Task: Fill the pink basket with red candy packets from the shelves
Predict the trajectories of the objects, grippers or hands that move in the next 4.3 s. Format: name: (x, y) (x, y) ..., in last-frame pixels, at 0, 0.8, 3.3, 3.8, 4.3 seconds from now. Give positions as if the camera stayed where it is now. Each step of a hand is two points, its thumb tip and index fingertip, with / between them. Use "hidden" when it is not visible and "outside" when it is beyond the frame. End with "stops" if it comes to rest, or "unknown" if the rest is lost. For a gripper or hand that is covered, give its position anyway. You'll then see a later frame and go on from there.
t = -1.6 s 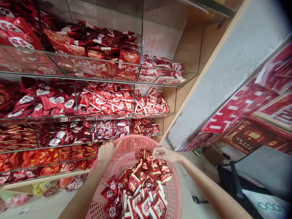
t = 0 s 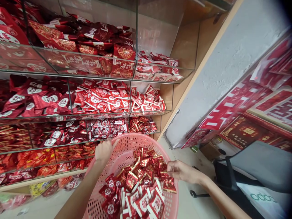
pink plastic basket: (131, 184) (131, 185) (125, 165) (125, 165) (130, 168)
red and gold candy packets: (168, 181) (166, 188) hidden hidden hidden
right hand: (169, 173)/(172, 175) (172, 179)/(168, 181) unknown

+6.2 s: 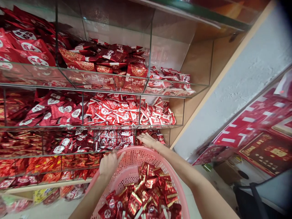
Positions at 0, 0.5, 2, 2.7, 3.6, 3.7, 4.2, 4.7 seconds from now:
pink plastic basket: (136, 192) (136, 194) (136, 206) (136, 205) (136, 195) stops
red and gold candy packets: hidden (143, 136) (175, 197) (171, 192) hidden hidden hidden hidden
right hand: (145, 143)/(136, 139) (145, 139)/(141, 131) (183, 205)/(172, 181) (169, 192)/(167, 174) (147, 145)/(146, 138) (147, 145)/(145, 138) (147, 138)/(144, 133) (145, 139)/(142, 131)

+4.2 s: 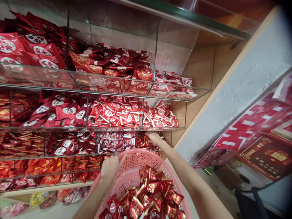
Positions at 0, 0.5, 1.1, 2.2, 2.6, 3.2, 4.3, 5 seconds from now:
pink plastic basket: (138, 195) (138, 197) (138, 209) (137, 215) (136, 214) (136, 216) (135, 216) (137, 207)
red and gold candy packets: hidden hidden (162, 152) (157, 192) (170, 190) (177, 195) hidden hidden
right hand: (149, 140)/(145, 135) (146, 141)/(143, 133) (161, 158)/(158, 151) (161, 205)/(160, 190) (175, 200)/(170, 187) (179, 202)/(180, 196) outside (145, 145)/(147, 143)

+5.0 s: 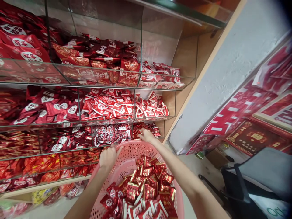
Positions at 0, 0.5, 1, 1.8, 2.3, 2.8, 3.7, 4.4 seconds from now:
pink plastic basket: (135, 188) (136, 187) (136, 191) (136, 196) (136, 194) (135, 187) (135, 184) (135, 188)
red and gold candy packets: hidden (138, 136) (142, 135) (131, 188) (134, 190) hidden hidden hidden
right hand: (139, 136)/(141, 134) (134, 139)/(137, 139) (142, 137)/(141, 135) (140, 193)/(126, 179) (138, 179)/(133, 176) (135, 135)/(134, 126) (139, 138)/(134, 131) (149, 136)/(148, 130)

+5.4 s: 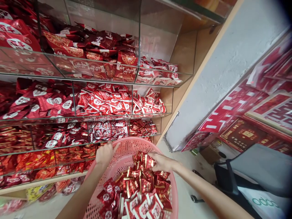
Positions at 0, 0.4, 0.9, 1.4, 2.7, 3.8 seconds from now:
pink plastic basket: (131, 186) (131, 185) (131, 186) (131, 186) (131, 193) outside
red and gold candy packets: (149, 161) (146, 167) (147, 168) hidden hidden hidden
left hand: (118, 145)/(109, 146) (119, 145)/(109, 145) (119, 145)/(109, 145) (119, 145)/(109, 146) (119, 146)/(109, 147) (48, 211)/(32, 218)
right hand: (152, 169)/(150, 163) (151, 175)/(148, 166) (153, 176)/(150, 168) (149, 155)/(149, 144) (172, 189)/(158, 183) outside

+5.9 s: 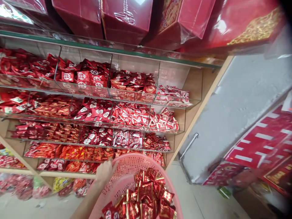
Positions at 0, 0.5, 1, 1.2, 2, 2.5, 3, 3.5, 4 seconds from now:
pink plastic basket: (135, 196) (113, 195) (110, 189) (110, 190) (101, 192) (98, 191) (107, 183) (100, 189) (100, 190)
left hand: (117, 161)/(111, 161) (115, 146)/(110, 148) (114, 149)/(111, 148) (116, 151)/(114, 149) (104, 150)/(99, 154) (108, 146)/(104, 148) (114, 146)/(110, 147) stops

